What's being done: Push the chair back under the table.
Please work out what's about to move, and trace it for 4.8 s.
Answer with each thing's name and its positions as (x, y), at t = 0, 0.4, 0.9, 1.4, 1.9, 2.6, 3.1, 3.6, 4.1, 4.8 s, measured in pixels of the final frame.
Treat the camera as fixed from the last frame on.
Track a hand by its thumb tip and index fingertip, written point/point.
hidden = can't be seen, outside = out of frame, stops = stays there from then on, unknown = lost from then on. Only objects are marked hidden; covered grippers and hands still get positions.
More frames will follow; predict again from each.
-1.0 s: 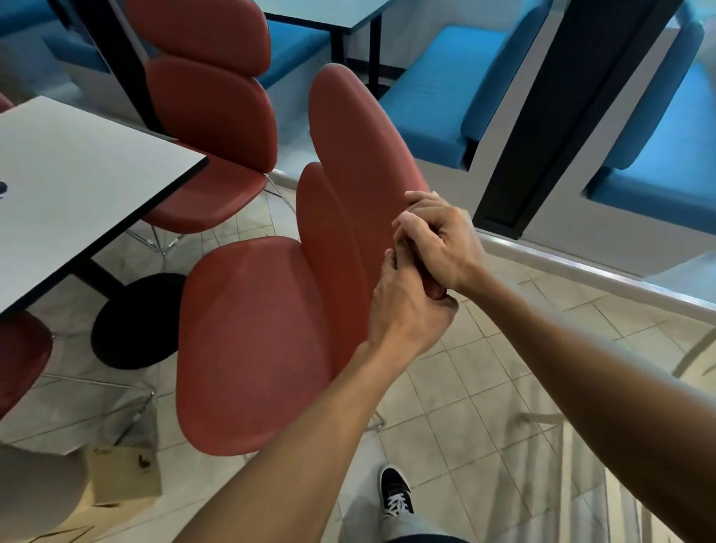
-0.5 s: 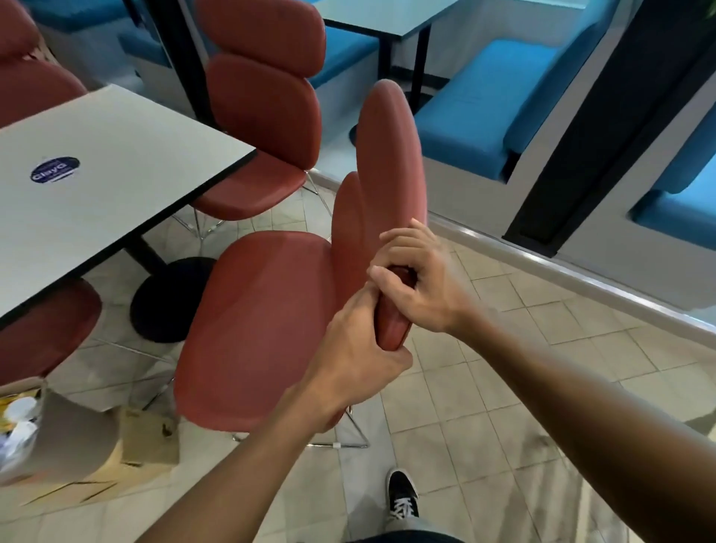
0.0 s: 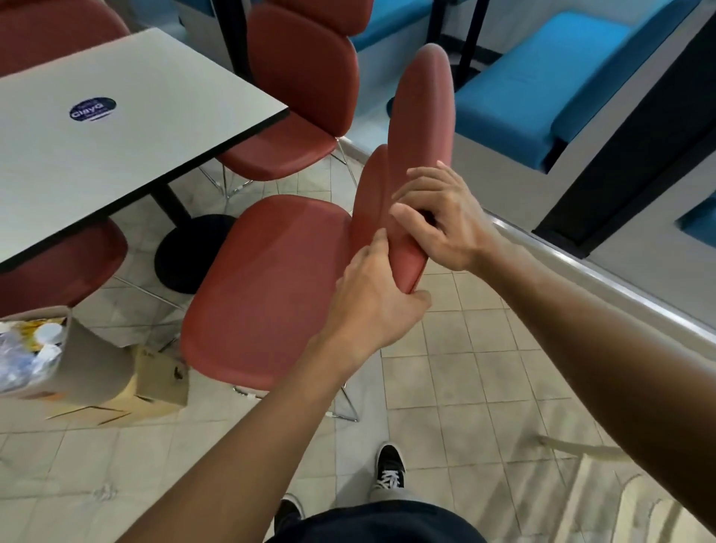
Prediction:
red padded chair with metal legs: (330, 269) (333, 261) (323, 282) (333, 283) (353, 260) (326, 300) (298, 280) (254, 247) (229, 223) (196, 233)
left hand: (429, 289)/(389, 220) (408, 296)/(405, 229) (347, 375)/(358, 326) (384, 323)/(335, 292) (364, 263)/(349, 310) (281, 326)/(280, 344) (257, 306)/(264, 332) (203, 267)/(211, 287) (175, 232)/(186, 261) (142, 217)/(151, 243)
right hand: (395, 201)/(390, 213) (397, 202)/(394, 232) (337, 264)/(350, 289) (354, 255)/(362, 270) (383, 212)/(392, 239) (346, 255)/(359, 259) (337, 231)/(356, 250) (289, 204)/(310, 224) (258, 180)/(279, 199) (228, 168)/(247, 187)

